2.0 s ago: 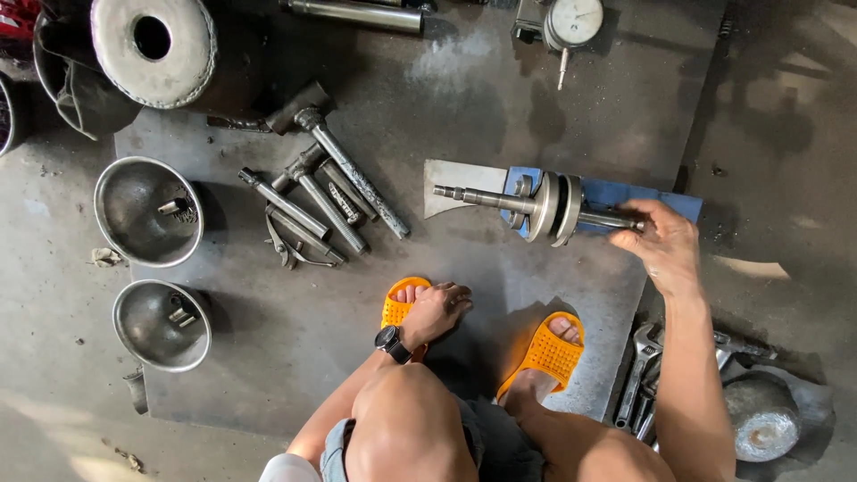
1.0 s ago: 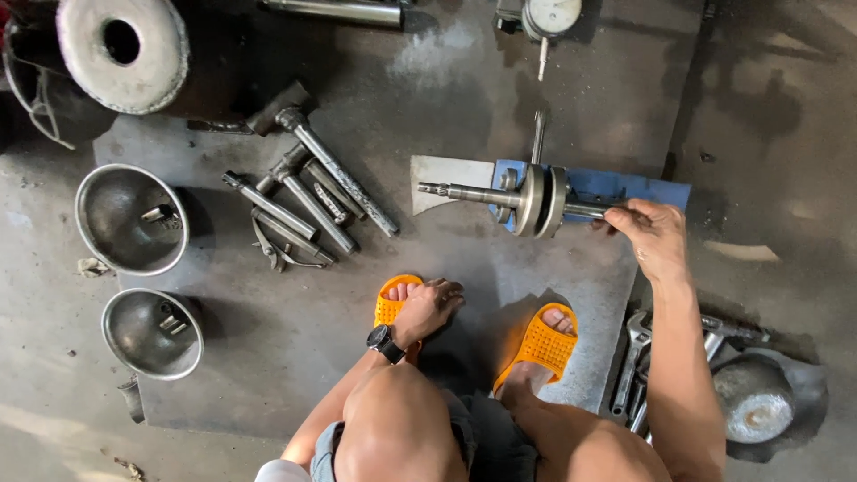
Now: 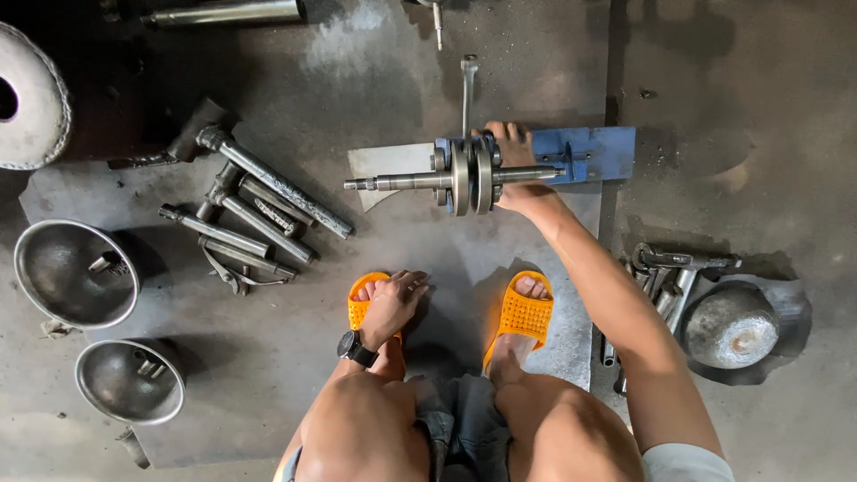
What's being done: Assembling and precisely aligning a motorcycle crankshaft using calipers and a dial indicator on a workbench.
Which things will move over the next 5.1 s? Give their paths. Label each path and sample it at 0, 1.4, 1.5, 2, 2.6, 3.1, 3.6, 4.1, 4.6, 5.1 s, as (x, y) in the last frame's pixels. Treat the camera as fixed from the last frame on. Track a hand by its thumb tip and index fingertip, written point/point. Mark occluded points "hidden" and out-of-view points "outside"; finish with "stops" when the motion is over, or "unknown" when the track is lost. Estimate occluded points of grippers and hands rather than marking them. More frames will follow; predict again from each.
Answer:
steel crankshaft with connecting rod: (470, 177) (470, 177) (470, 177) (470, 177) (470, 177) (487, 177) (497, 176) (481, 178) stops
flat grey metal plate with curved edge: (386, 167) (386, 167) (386, 167) (386, 167) (386, 167) (386, 167) (382, 166) (376, 140) stops
left hand: (426, 287)/(428, 278) (421, 280)/(423, 267) (420, 283)/(421, 270) (419, 285)/(421, 273) (426, 285)/(428, 275) (425, 282)/(424, 273) (391, 207)/(369, 171) (392, 198)/(373, 160) (426, 282)/(427, 272) (422, 278)/(425, 267)
right hand: (475, 181)/(476, 144) (487, 220)/(487, 219) (505, 195)/(511, 191) (526, 146)/(536, 164) (525, 232)/(511, 225) (571, 155)/(574, 173) (585, 174)/(582, 158) (558, 165)/(554, 189) (555, 178)/(551, 183) (562, 165)/(547, 167)

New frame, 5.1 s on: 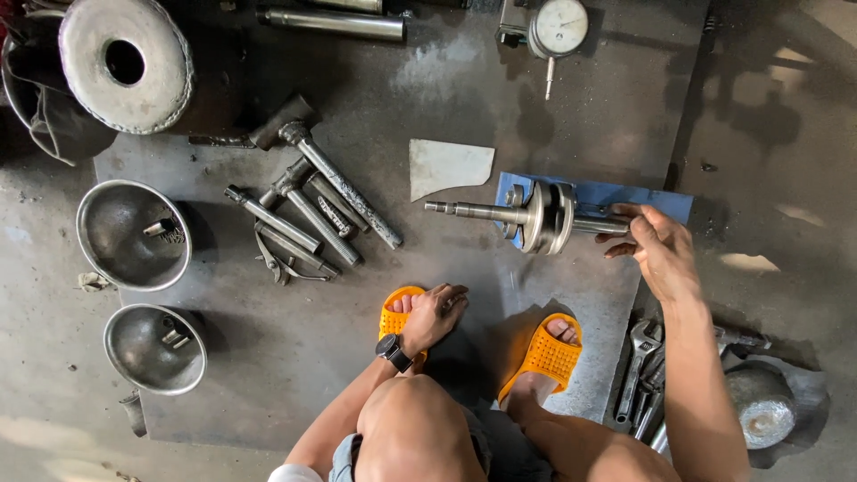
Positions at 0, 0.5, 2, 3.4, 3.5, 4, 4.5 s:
right hand: (633, 222)/(614, 219) (606, 234)/(614, 226) (573, 222)/(567, 207) (610, 226)/(624, 215) (618, 231)/(621, 210) (531, 222)/(536, 180) (520, 220)/(531, 185)

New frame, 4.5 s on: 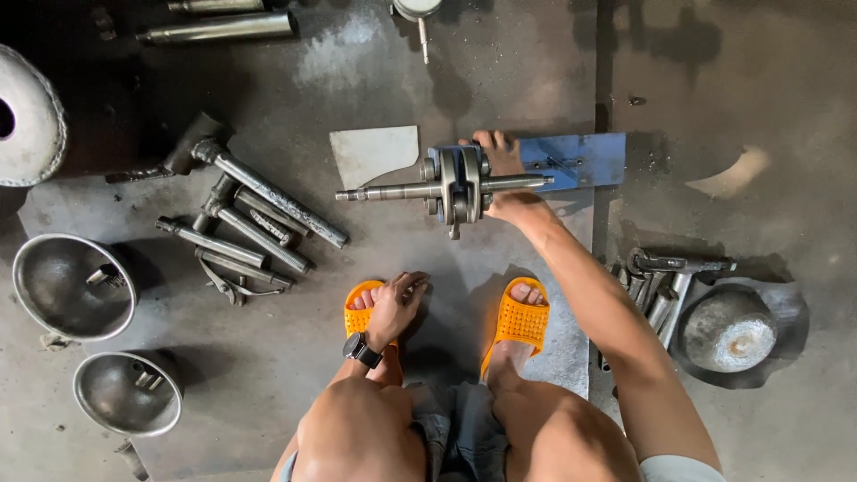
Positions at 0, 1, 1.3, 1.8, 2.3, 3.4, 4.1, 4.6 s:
right hand: (460, 192)/(463, 154) (467, 193)/(464, 150) (467, 191)/(465, 153) (468, 193)/(465, 151) (475, 191)/(475, 152) (533, 136)/(527, 174) (514, 191)/(520, 173) (527, 162)/(530, 204)

